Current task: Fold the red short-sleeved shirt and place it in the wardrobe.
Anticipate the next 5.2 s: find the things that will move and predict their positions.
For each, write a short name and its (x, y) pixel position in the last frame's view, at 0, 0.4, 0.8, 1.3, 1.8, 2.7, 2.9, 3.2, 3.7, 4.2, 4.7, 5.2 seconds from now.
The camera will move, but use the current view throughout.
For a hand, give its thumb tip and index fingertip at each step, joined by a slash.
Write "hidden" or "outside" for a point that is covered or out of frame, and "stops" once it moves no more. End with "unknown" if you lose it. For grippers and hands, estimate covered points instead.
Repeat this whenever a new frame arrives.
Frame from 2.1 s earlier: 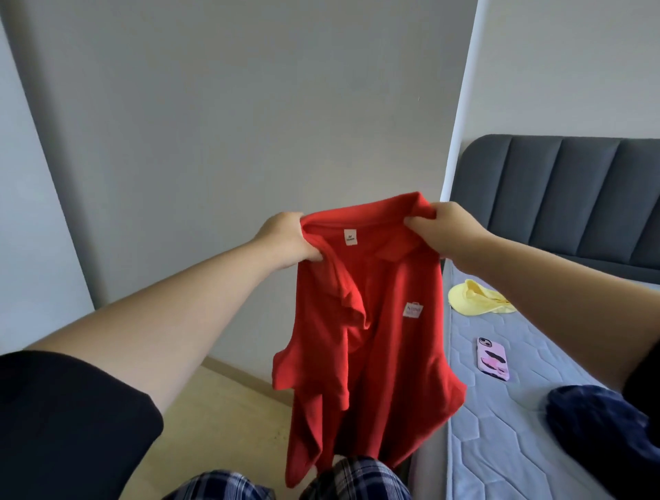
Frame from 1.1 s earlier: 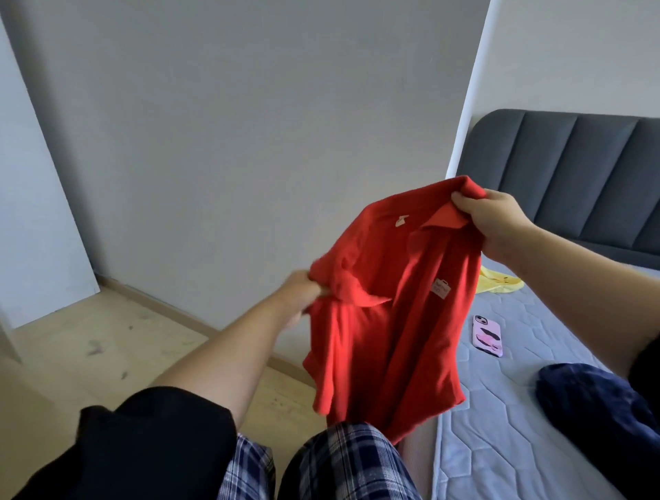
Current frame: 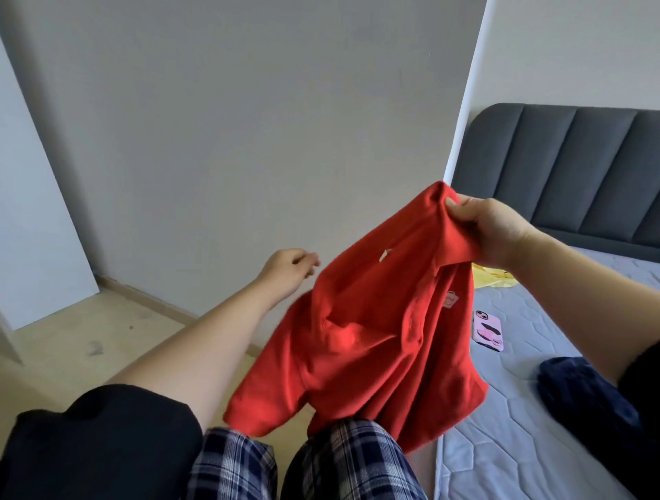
red short-sleeved polo shirt: (387, 330) (416, 335) (415, 332) (379, 302) (416, 248) (559, 447) (532, 456) (524, 420) (496, 430) (499, 442) (499, 450) (509, 451)
left hand: (313, 254)/(318, 267) (365, 309)/(359, 315) (338, 281)/(349, 288) (316, 207)/(312, 201) (357, 32)/(337, 41) (497, 272)/(478, 274) (472, 301)/(462, 308) (482, 291)/(486, 284) (451, 417)/(450, 385) (447, 393)/(439, 402) (470, 438)/(468, 451) (467, 471)/(463, 463)
right hand: (435, 206)/(423, 205) (431, 223)/(421, 230) (438, 221)/(431, 222) (441, 184)/(451, 183) (594, 48)/(579, 49) outside (614, 334)/(621, 340) (563, 302)/(571, 285) (490, 423)/(503, 405) (488, 427)/(499, 407) (500, 473)/(509, 447) outside

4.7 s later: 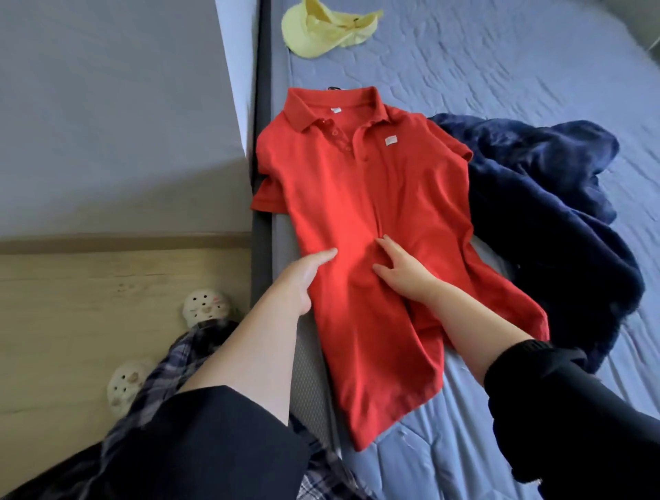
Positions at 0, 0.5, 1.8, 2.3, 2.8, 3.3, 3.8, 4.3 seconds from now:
red short-sleeved polo shirt: (371, 247) (382, 250) (394, 257) (402, 265) (396, 260) (389, 259) (386, 240) (382, 228)
left hand: (343, 253)/(342, 262) (344, 291)/(340, 284) (401, 414)/(399, 387) (411, 407)/(403, 412) (366, 338)/(369, 297) (287, 258)/(294, 257) (282, 197)/(276, 203) (186, 163)/(185, 165)
right hand: (374, 266)/(378, 237) (432, 287)/(423, 274) (523, 350)/(538, 312) (552, 349)/(545, 349) (432, 315)/(431, 287) (340, 212)/(351, 193) (334, 220)/(350, 196) (334, 219)/(349, 197)

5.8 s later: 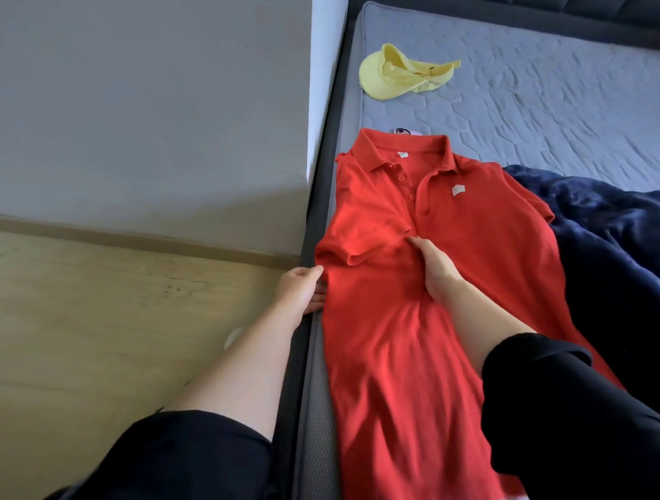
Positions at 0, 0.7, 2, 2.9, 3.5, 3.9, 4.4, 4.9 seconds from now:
red short-sleeved polo shirt: (433, 309) (458, 328) (434, 315) (439, 302) (449, 291) (436, 291) (442, 295) (436, 298)
left hand: (321, 268)/(321, 275) (349, 368)/(347, 368) (349, 246)/(354, 258) (421, 275)/(407, 236) stops
right hand: (403, 240)/(404, 240) outside/(364, 419) (391, 256)/(389, 264) (540, 205)/(546, 213) (633, 153)/(640, 152) (519, 154)/(540, 133) (531, 240)/(524, 232) (485, 253)/(489, 244)

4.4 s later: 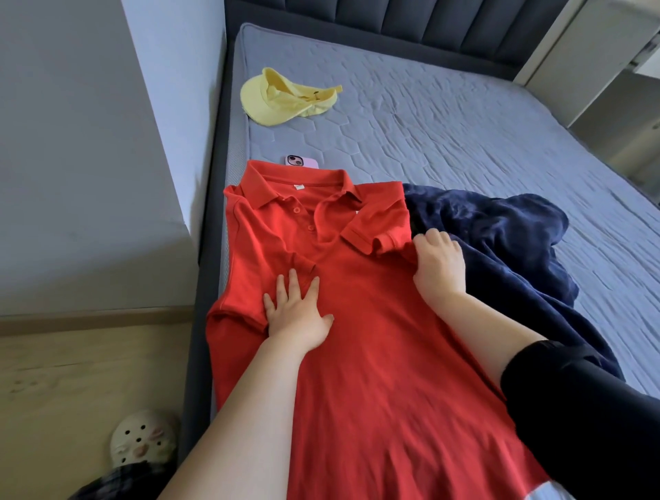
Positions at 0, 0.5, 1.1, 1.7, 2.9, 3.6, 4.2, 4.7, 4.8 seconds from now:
red short-sleeved polo shirt: (356, 330) (351, 333) (350, 328) (356, 320) (349, 305) (354, 326) (331, 316) (339, 307) (336, 304)
left hand: (331, 311)/(314, 271) (330, 311)/(313, 271) (309, 273)/(311, 257) (353, 256)/(347, 264) (338, 266)/(347, 261) (370, 284)/(379, 286) (308, 264)/(295, 237) (238, 230)/(211, 200) (232, 224)/(209, 209)
right hand: (426, 261)/(419, 253) (389, 277)/(392, 267) (367, 265)/(366, 255) (417, 277)/(410, 271) (354, 180)/(363, 152) (439, 275)/(429, 265) (351, 271)/(366, 270) (353, 199)/(357, 197) (350, 198)/(353, 200)

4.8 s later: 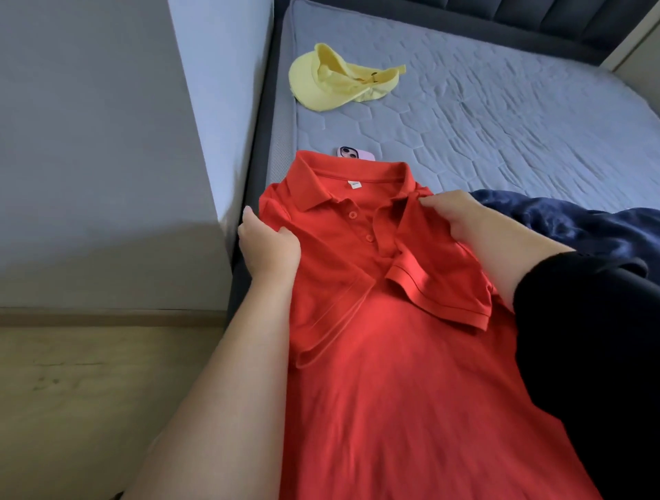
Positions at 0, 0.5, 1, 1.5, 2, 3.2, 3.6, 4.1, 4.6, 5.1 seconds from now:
red short-sleeved polo shirt: (392, 335) (402, 340) (430, 441) (427, 454) (449, 478) (418, 462) (428, 467) (408, 424) (425, 424) (430, 428)
left hand: (273, 229)/(247, 208) (285, 208)/(284, 191) (267, 360)/(300, 352) (363, 332)/(323, 267) (348, 395)/(364, 388) (316, 357)/(311, 373) (311, 342)/(302, 310) (344, 333)/(332, 288) (337, 291)/(307, 252) (311, 299)/(312, 284)
right hand: (415, 202)/(418, 206) (434, 198)/(435, 181) (524, 334)/(501, 311) (461, 380)/(464, 345) (516, 386)/(519, 357) (475, 361)/(473, 365) (492, 371)/(522, 348) (422, 299)/(427, 260) (463, 285)/(479, 238) (448, 279)/(434, 268)

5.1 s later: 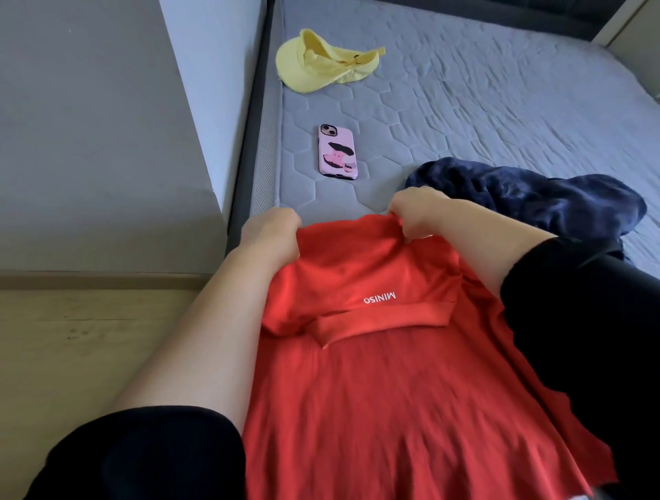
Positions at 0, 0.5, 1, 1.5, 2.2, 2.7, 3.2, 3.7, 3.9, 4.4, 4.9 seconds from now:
red short-sleeved polo shirt: (387, 350) (383, 347) (398, 373) (400, 376) (367, 393) (369, 382) (362, 376) (352, 379) (346, 383) stops
left hand: (290, 250)/(291, 238) (291, 253)/(293, 246) outside/(388, 425) (290, 393)/(243, 391) (189, 371)/(182, 336) (371, 387)/(364, 338) (370, 365)/(365, 319) (391, 371)/(376, 320) (434, 416)/(423, 352) (427, 431)/(415, 364) (415, 426)/(410, 371)
right hand: (407, 234)/(396, 225) (460, 218)/(450, 213) (501, 406)/(486, 383) (436, 452)/(401, 385) (358, 450)/(331, 411) (475, 326)/(494, 310) (458, 288)/(458, 294) (483, 320)/(475, 333) (502, 361)/(502, 393) (492, 397)/(498, 424) (509, 444)/(520, 456)

